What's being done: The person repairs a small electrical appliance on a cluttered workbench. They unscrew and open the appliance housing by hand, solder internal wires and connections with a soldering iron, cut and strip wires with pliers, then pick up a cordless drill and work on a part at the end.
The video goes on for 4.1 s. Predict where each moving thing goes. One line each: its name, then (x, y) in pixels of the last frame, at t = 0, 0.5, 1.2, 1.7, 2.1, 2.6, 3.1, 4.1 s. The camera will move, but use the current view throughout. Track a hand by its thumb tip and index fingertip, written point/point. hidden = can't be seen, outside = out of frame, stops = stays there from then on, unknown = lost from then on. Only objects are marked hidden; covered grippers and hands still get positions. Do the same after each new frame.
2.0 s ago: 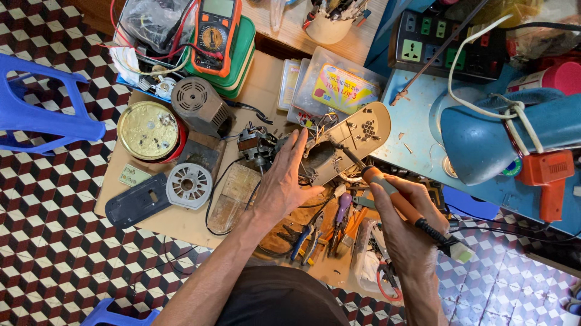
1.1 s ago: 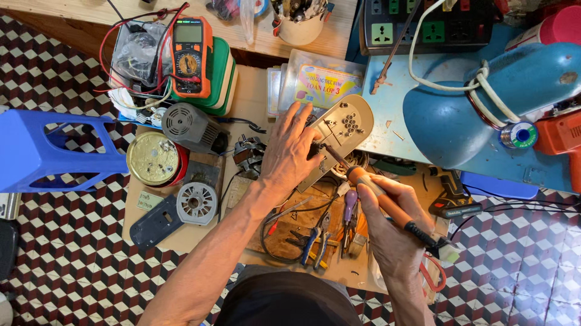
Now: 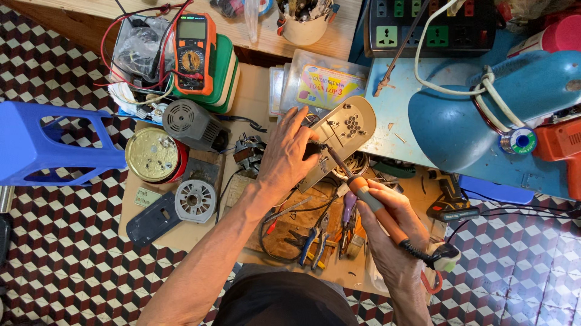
orange-handled soldering iron: (368, 196) (367, 197) (361, 198) (352, 202) (378, 201) (382, 195) (378, 195) (370, 207)
beige plastic appliance housing with wires: (337, 139) (336, 139) (336, 140) (336, 139) (332, 141) (331, 141) (331, 141) (326, 146)
left hand: (319, 156)/(313, 138) (317, 151)/(314, 144) (318, 152)/(318, 144) (321, 149)/(318, 145) (284, 139)/(288, 137) (289, 150)/(285, 132) (288, 149)/(285, 133) (283, 154)/(281, 140)
right hand: (361, 206)/(370, 191) (361, 207)/(369, 193) (356, 207)/(368, 192) (342, 210)/(356, 198) (391, 212)/(391, 200) (393, 207)/(396, 196) (389, 208)/(393, 196) (376, 211)/(376, 203)

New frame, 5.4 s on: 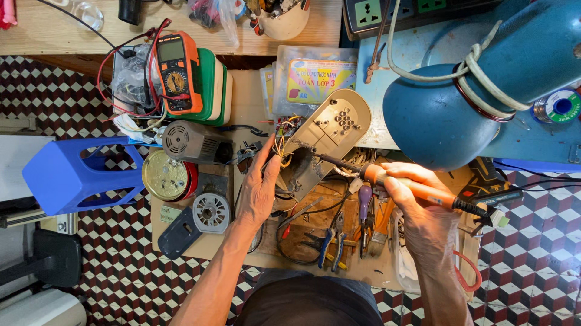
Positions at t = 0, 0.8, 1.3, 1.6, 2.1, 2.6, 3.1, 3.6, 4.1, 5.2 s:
orange-handled soldering iron: (395, 181) (391, 177) (393, 175) (395, 173) (393, 171) (393, 169) (393, 167) (391, 168) (394, 180) (388, 170)
right hand: (391, 181)/(391, 170) (390, 174)/(389, 164) (390, 172)/(387, 161) (390, 170)/(388, 159) (388, 169)/(386, 160) (388, 167)/(388, 156) (388, 164)/(390, 153) (384, 164)/(386, 154) (392, 175)/(392, 165) (384, 166)/(386, 155)

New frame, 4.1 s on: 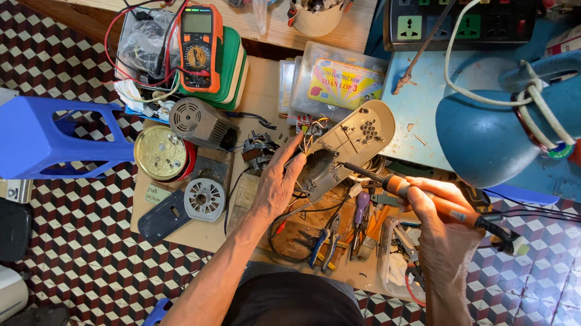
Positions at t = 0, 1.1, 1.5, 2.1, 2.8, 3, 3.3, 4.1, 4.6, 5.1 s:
orange-handled soldering iron: (416, 195) (413, 185) (418, 197) (391, 192) (393, 183) (394, 185) (394, 180) (404, 191) (380, 217) (377, 221)
right hand: (415, 190)/(415, 181) (410, 181)/(412, 171) (426, 199)/(426, 189) (422, 192)/(406, 193) (426, 182)/(412, 186) (423, 181)/(409, 186) (426, 178)/(411, 182) (428, 194)/(419, 189) (397, 232)/(393, 219) (393, 237)/(389, 224)

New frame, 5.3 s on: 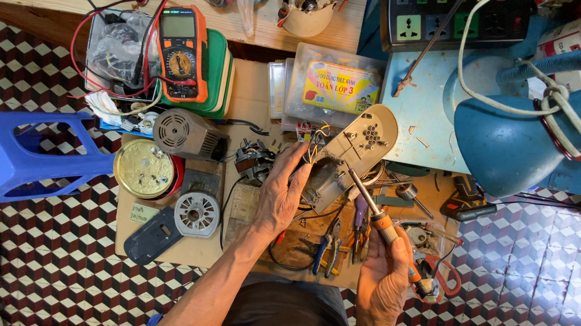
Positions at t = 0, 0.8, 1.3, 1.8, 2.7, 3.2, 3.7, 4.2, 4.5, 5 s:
orange-handled soldering iron: (384, 226) (384, 228) (412, 194) (422, 175) (416, 169) (417, 167) (438, 187) (408, 171) (404, 161) (403, 156)
left hand: (307, 168)/(307, 142) (307, 168)/(307, 143) (310, 165)/(308, 137) (311, 164)/(313, 136) (315, 162)/(313, 133) (317, 161)/(313, 134) (312, 158)/(311, 128) stops
right hand: (403, 241)/(396, 228) (398, 244)/(394, 230) (404, 191)/(412, 179) (415, 169)/(425, 163) (408, 162)/(417, 156) (409, 158)/(418, 152) (432, 175)/(442, 165) (399, 169)/(410, 160) (388, 159)/(397, 150) (383, 157)/(397, 149)

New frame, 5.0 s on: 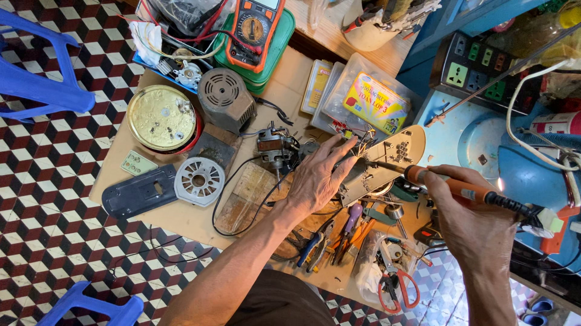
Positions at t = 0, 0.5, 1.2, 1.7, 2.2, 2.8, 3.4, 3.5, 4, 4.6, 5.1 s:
orange-handled soldering iron: (439, 183) (444, 183) (442, 182) (441, 182) (441, 189) (452, 195) (451, 203) (449, 206) (440, 229) (431, 225) (432, 224)
left hand: (352, 161)/(355, 139) (351, 162)/(353, 139) (352, 161)/(354, 139) (350, 160)/(352, 138) (351, 161)/(353, 138) (350, 161)/(351, 138) (345, 164)/(345, 143) (345, 164)/(344, 144) (338, 164)/(339, 145) stops
right hand: (426, 180)/(432, 177) (440, 177)/(443, 174) (436, 178)/(440, 174) (430, 178)/(436, 176) (428, 185)/(432, 179) (454, 189)/(458, 183) (445, 195)/(444, 191) (441, 197)/(438, 193) (436, 223)/(439, 215) (429, 223)/(432, 215) (430, 219)/(432, 210)

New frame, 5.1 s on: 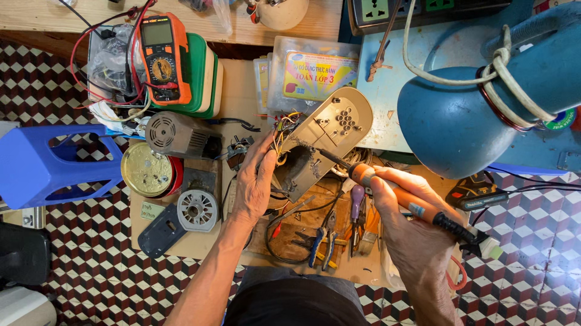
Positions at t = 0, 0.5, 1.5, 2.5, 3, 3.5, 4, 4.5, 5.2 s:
right hand: (377, 181)/(381, 168) (373, 184)/(376, 170) (404, 180)/(392, 181) (388, 183)/(392, 171) (381, 184)/(387, 169) (376, 187)/(383, 173) (374, 187)/(383, 172) (391, 182)/(395, 172) (415, 172)/(401, 176)

